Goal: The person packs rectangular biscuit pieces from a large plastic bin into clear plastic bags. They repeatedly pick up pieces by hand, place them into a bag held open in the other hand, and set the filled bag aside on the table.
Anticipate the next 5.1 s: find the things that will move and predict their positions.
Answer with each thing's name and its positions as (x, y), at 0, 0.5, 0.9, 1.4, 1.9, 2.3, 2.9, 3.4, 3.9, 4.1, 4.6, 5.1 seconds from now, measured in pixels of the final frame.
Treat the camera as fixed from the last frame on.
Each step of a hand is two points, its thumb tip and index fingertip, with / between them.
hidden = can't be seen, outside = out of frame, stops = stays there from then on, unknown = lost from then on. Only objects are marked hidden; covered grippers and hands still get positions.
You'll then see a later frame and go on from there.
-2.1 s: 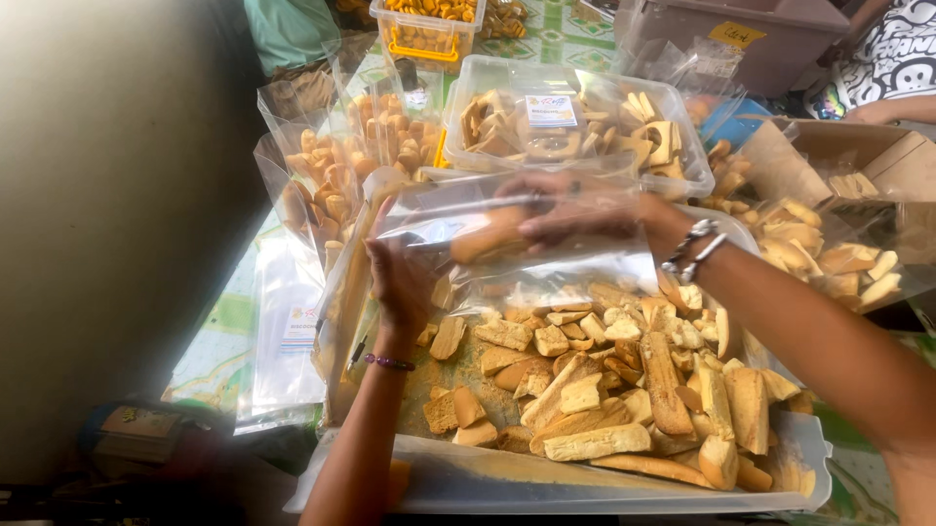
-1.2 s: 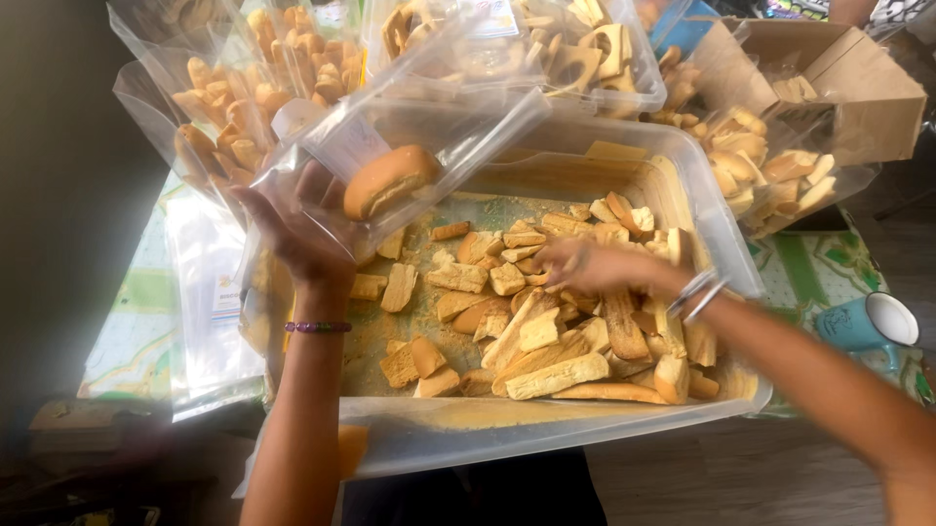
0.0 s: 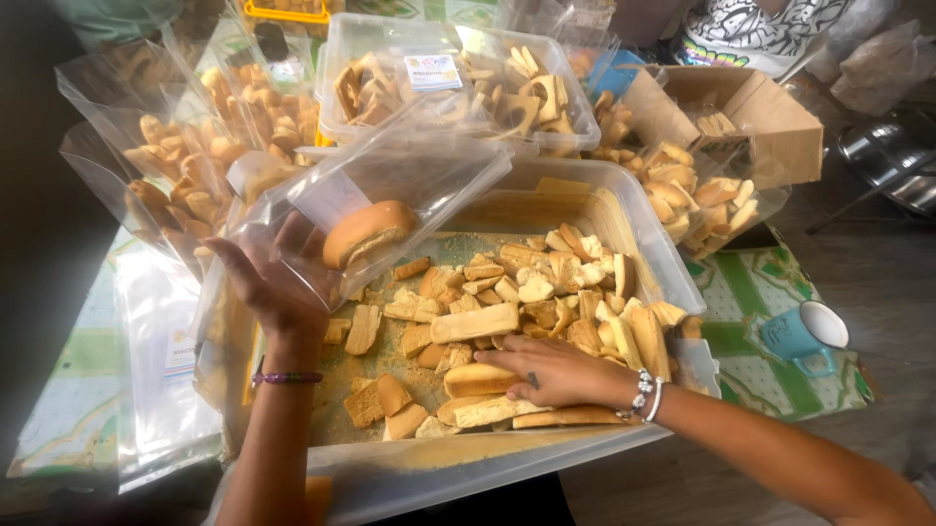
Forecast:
clear plastic bag: (373, 197) (370, 208) (386, 225) (402, 188) (385, 224) (374, 232) (386, 230) (371, 222) (363, 219) (348, 221) (399, 248) (370, 220)
rounded brown biscuit: (369, 232) (354, 235) (353, 247) (372, 208) (328, 231) (324, 238) (333, 235) (331, 237) (319, 234) (305, 234) (344, 250) (324, 228)
long golden biscuit: (486, 380) (546, 129) (367, 276) (385, 229) (356, 256) (347, 274) (369, 273) (362, 274) (353, 268) (341, 266) (366, 283) (351, 260)
long pale biscuit: hidden hidden hidden hidden hidden hidden hidden hidden (496, 245) (575, 114) (415, 289) (354, 291)
left hand: (206, 246)/(267, 201) (193, 254)/(255, 205) (213, 253)/(255, 203) (247, 243)/(308, 207) (209, 266)/(344, 203) (195, 275)/(327, 208) (209, 273)/(329, 206) (229, 280)/(346, 223) (203, 283)/(335, 211) (184, 283)/(313, 209) (222, 273)/(292, 210) (225, 273)/(303, 218)
right hand: (501, 398)/(470, 348) (588, 125)/(577, 96) (417, 286)/(379, 252) (453, 281)/(370, 131) (434, 265)/(367, 242) (422, 279)/(392, 241) (425, 239)/(408, 231) (569, 289)/(547, 279) (520, 243)/(507, 205) (629, 108)/(621, 108) (486, 279)/(443, 254) (528, 173)/(526, 174)

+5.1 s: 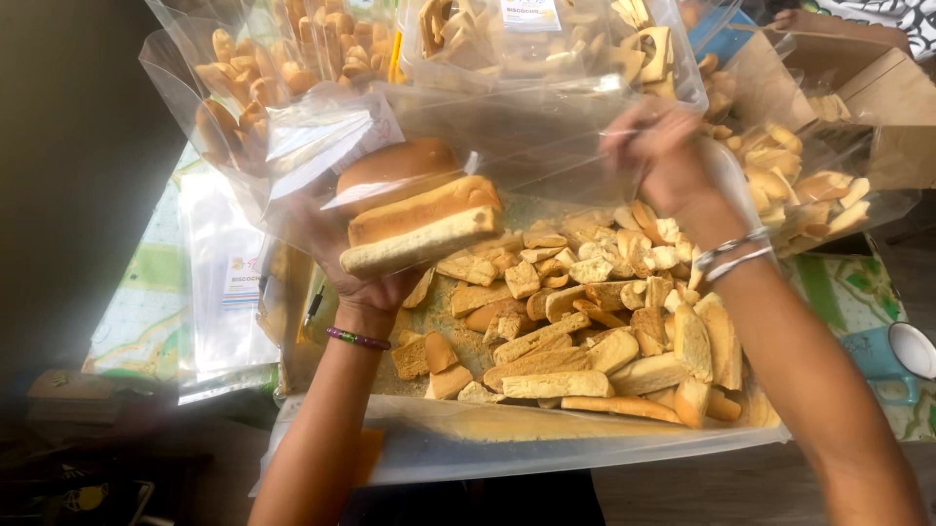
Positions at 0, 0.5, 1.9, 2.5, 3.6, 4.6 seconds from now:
stack of toasted biscuits: hidden hidden (459, 293) (454, 295) (463, 312) (532, 160)
right hand: (622, 135)/(622, 135) (492, 306)/(498, 290) (468, 294)/(463, 263) (476, 299)/(452, 285) (476, 324)/(468, 288) (559, 166)/(547, 91)

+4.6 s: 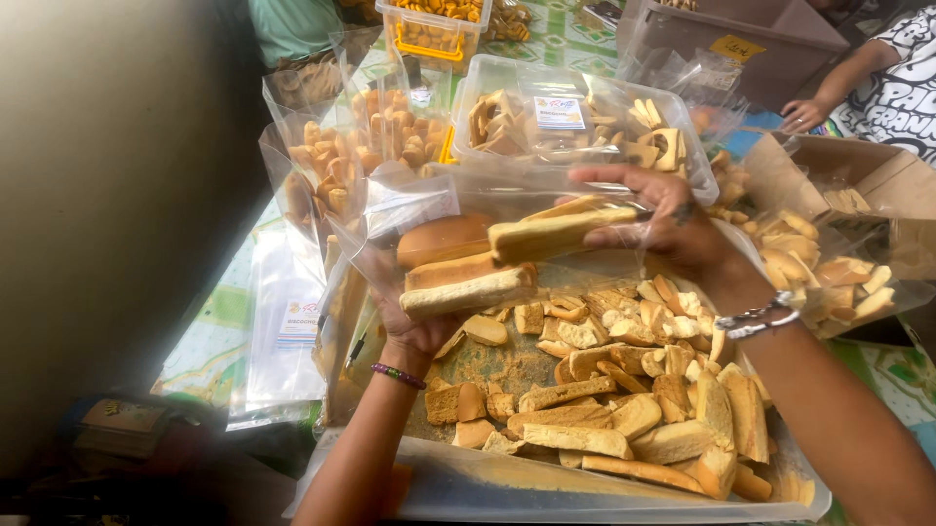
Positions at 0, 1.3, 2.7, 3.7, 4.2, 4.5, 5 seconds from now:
clear plastic bag: (490, 241) (469, 223) (490, 233) (462, 216) (484, 240) (518, 270) (513, 267)
rounded brown biscuit: (443, 240) (428, 221) (442, 227) (416, 220) (443, 231) hidden hidden
long pale biscuit: (468, 291) (453, 287) (462, 287) (446, 278) (462, 291) (476, 320) (483, 323)
stack of toasted biscuits: (563, 231) (431, 257) (443, 260) (413, 256) (440, 265) (461, 288) (460, 293)
pair of pale biscuits: hidden hidden (481, 377) (630, 262) (571, 191) (474, 235) (455, 241)
left hand: (356, 259)/(441, 227) (374, 265)/(445, 238) (371, 258)/(455, 241) (354, 260)/(434, 237) (379, 253)/(468, 243) (408, 262)/(490, 258) (396, 271)/(484, 260)
right hand: (585, 237)/(577, 180) (597, 329)/(571, 317) (487, 409)/(473, 367) (642, 262)/(629, 237) (597, 200)/(584, 173) (506, 271)/(478, 248) (518, 276)/(484, 237)

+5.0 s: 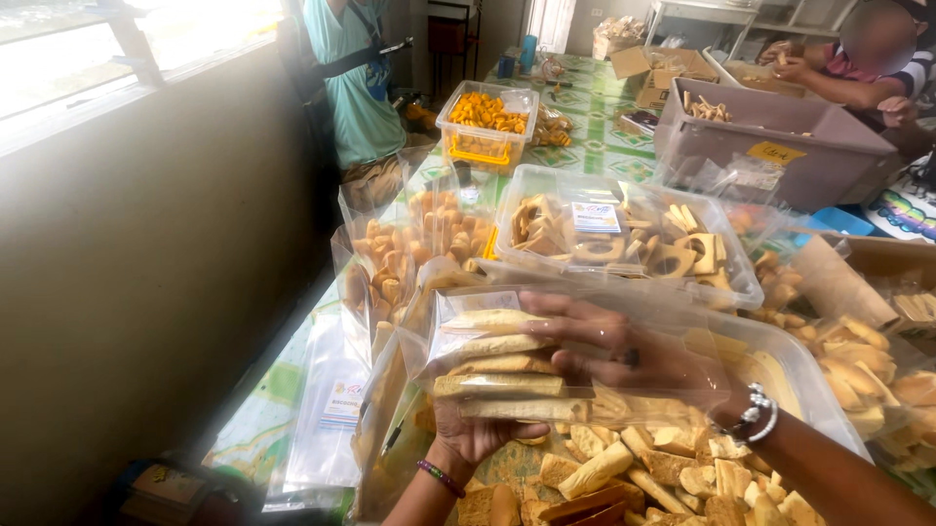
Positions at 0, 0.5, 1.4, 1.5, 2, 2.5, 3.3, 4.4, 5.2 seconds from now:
clear plastic bag: (548, 354) (552, 357) (548, 352) (549, 354) (557, 353) (564, 358) (558, 366) (514, 324) (518, 329)
long pale biscuit: (519, 409) (521, 412) (511, 409) (512, 409) (522, 409) (519, 413) (521, 425) (484, 387) (499, 383)
stack of toasted biscuits: (497, 377) (498, 380) (492, 378) (493, 378) (501, 377) (502, 380) (499, 393) (463, 360) (472, 361)
pair of pale biscuits: (494, 332) (493, 334) (487, 336) (489, 336) (501, 334) (501, 337) (498, 346) (447, 328) (458, 328)
pale yellow biscuit: hidden hidden hidden hidden (598, 465) (598, 465) (598, 465) (598, 465) (729, 311)
left hand: (437, 354)/(520, 345) (441, 352)/(522, 347) (447, 355)/(518, 350) (451, 354)/(519, 350) (438, 351)/(528, 350) (439, 352)/(526, 348) (436, 350)/(527, 349) (426, 353)/(489, 330) (407, 350)/(492, 330)
right hand: (554, 367)/(521, 329) (553, 353)/(526, 319) (544, 350)/(531, 311) (548, 349)/(532, 313) (557, 352)/(536, 315) (556, 357)/(536, 317) (594, 373)/(539, 333) (685, 287)/(686, 305) (786, 314)/(758, 286)

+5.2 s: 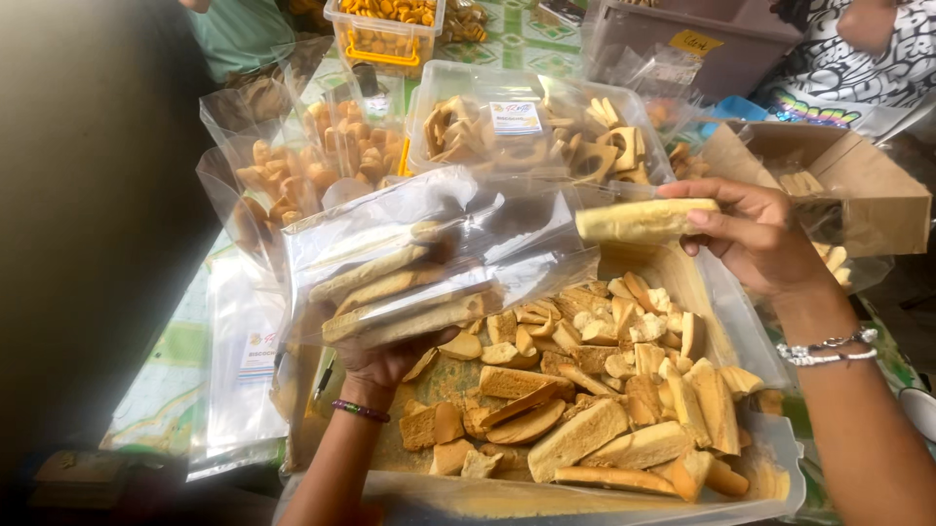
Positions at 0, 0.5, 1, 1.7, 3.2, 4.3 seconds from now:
clear plastic bag: (439, 260) (467, 276) (476, 286) (454, 280) (418, 334) (410, 265)
long pale biscuit: (424, 319) (436, 344) (441, 361) (422, 356) hidden hidden
stack of toasted biscuits: (392, 300) (412, 317) (428, 333) (402, 325) hidden (342, 313)
pair of pale biscuits: (373, 266) (403, 270) (412, 290) (392, 279) (350, 300) (330, 264)
pale yellow biscuit: (646, 221) (490, 229) (420, 259) (393, 245) (374, 262) (339, 235)
left hand: (315, 297)/(412, 264) (339, 290)/(442, 273) (352, 301)/(451, 285) (370, 304)/(435, 285) (379, 319)/(440, 317) (349, 323)/(350, 283)
right hand: (702, 217)/(677, 190) (541, 249)/(523, 222) (508, 245)/(455, 235) (497, 322)/(437, 299) (418, 354)/(385, 343) (623, 233)/(622, 257)

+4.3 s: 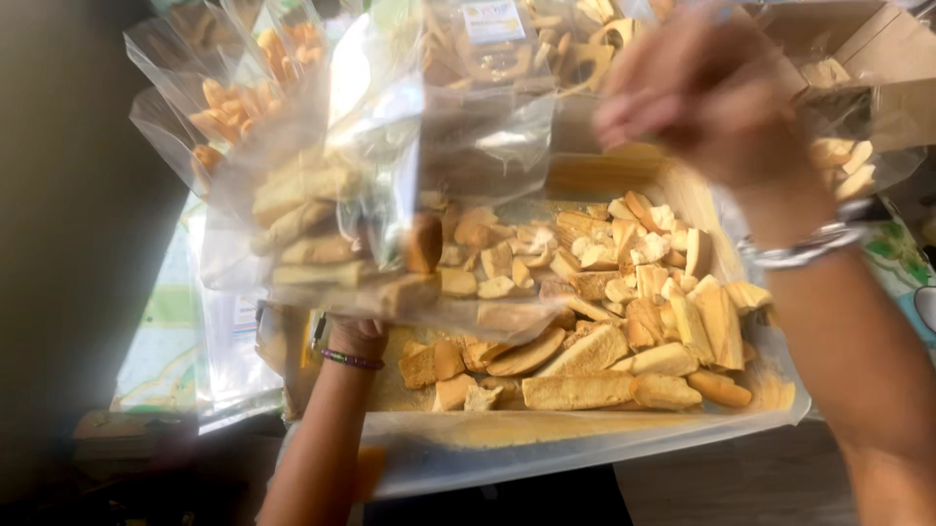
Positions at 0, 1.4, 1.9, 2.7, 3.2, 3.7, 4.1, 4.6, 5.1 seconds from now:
clear plastic bag: (388, 205) (445, 201) (446, 190) (418, 176) (425, 182) (430, 174) (433, 170) (480, 202) (414, 185)
pair of pale biscuits: (300, 212) (387, 195) (376, 191) (349, 182) (355, 187) (352, 176) (361, 175) (409, 200) (350, 177)
pale yellow biscuit: (300, 178) (392, 166) (377, 154) (345, 155) (356, 157) (348, 140) (349, 141) (410, 180) hidden
broad toasted biscuit: hidden (404, 257) (395, 254) (373, 241) (380, 246) (383, 241) (389, 241) (432, 260) (378, 244)
long cream biscuit: hidden (578, 355) (578, 355) (578, 355) (557, 351) (550, 288) (667, 89) (385, 147) (342, 140)
left hand: (329, 273)/(326, 230) (351, 235)/(423, 224) (329, 238)/(406, 219) (303, 244)/(381, 200) (312, 241)/(391, 203) (302, 240)/(389, 195) (300, 233)/(388, 193) (347, 227)/(444, 205) (314, 238)/(389, 197)
right hand: (613, 140)/(612, 170) (478, 240)/(441, 209) (463, 240)/(435, 224) (557, 327)/(549, 317) (592, 374)/(576, 345) (578, 299)/(568, 266) (702, 67)/(708, 59) (492, 141)/(456, 115) (628, 184)/(620, 182)

